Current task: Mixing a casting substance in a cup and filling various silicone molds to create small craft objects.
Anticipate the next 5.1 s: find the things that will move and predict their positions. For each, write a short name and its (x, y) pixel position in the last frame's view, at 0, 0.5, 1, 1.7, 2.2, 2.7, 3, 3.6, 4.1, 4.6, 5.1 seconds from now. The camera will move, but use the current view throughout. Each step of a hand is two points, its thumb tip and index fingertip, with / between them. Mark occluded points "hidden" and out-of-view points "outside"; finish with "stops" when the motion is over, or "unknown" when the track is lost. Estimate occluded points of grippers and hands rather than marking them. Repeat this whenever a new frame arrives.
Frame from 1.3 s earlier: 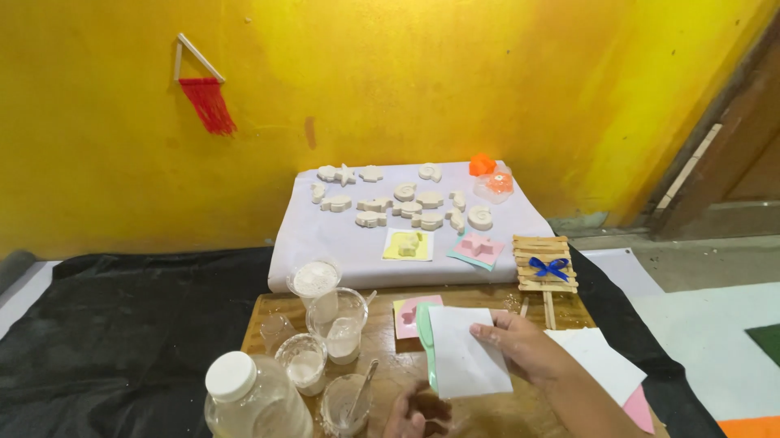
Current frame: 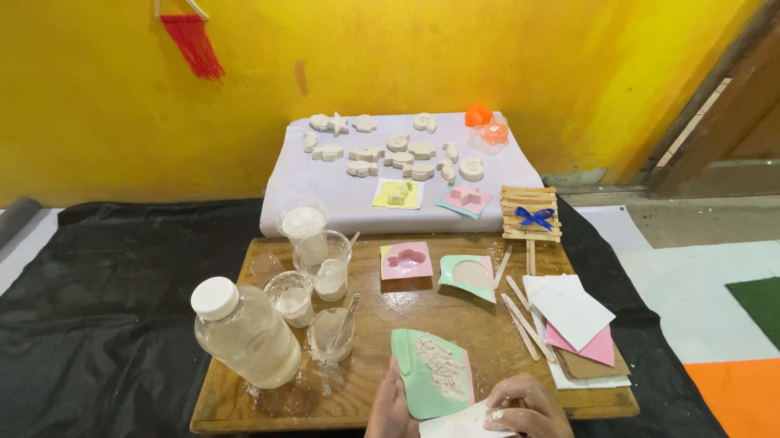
green silicone mold with lumpy plaster: (433, 371) (417, 374) (408, 366) (439, 369) (438, 377) (439, 379) (439, 378) (440, 377) (443, 378) (442, 377) (445, 370)
white paper square: (466, 426) (600, 319) (579, 322) stops
left hand: (393, 362)/(408, 350) (425, 373)/(428, 358) (401, 361)/(399, 359) (416, 352)/(428, 350) (414, 357)/(428, 356) (413, 355)/(423, 359) (414, 356)/(427, 356) (418, 353)/(438, 343) (423, 353)/(447, 343) (423, 353)/(450, 346) (429, 346)/(439, 352)
right hand: (496, 423)/(482, 419) (627, 339)/(635, 337) (617, 358)/(598, 342) (476, 368)/(470, 371) (475, 373)/(475, 379) (476, 371)/(479, 376) (475, 370)/(478, 376) (473, 367)/(466, 368) (475, 364)/(472, 370) (472, 364)/(475, 371) (474, 363)/(480, 372)

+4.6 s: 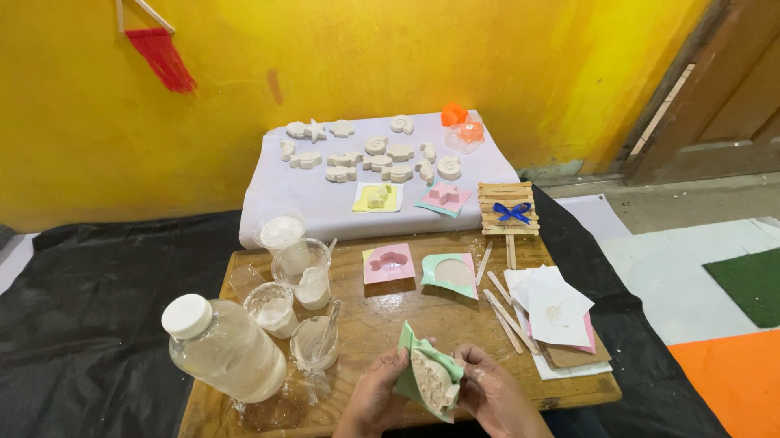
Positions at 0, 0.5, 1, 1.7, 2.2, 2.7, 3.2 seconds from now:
green silicone mold with lumpy plaster: (428, 374) (431, 366) (433, 362) (449, 332) (443, 325) (444, 338) (443, 341)
left hand: (407, 352)/(435, 342) (414, 344)/(424, 349) (413, 341)/(419, 345) (409, 328)/(420, 318) (405, 337)/(393, 312) (421, 342)/(424, 333) (411, 343)/(419, 336)
right hand: (457, 358)/(459, 366) (459, 357)/(465, 365) (462, 350)/(468, 357) (480, 328)/(471, 332) (463, 339)/(460, 331) (457, 353)/(450, 348) (455, 353)/(450, 351)

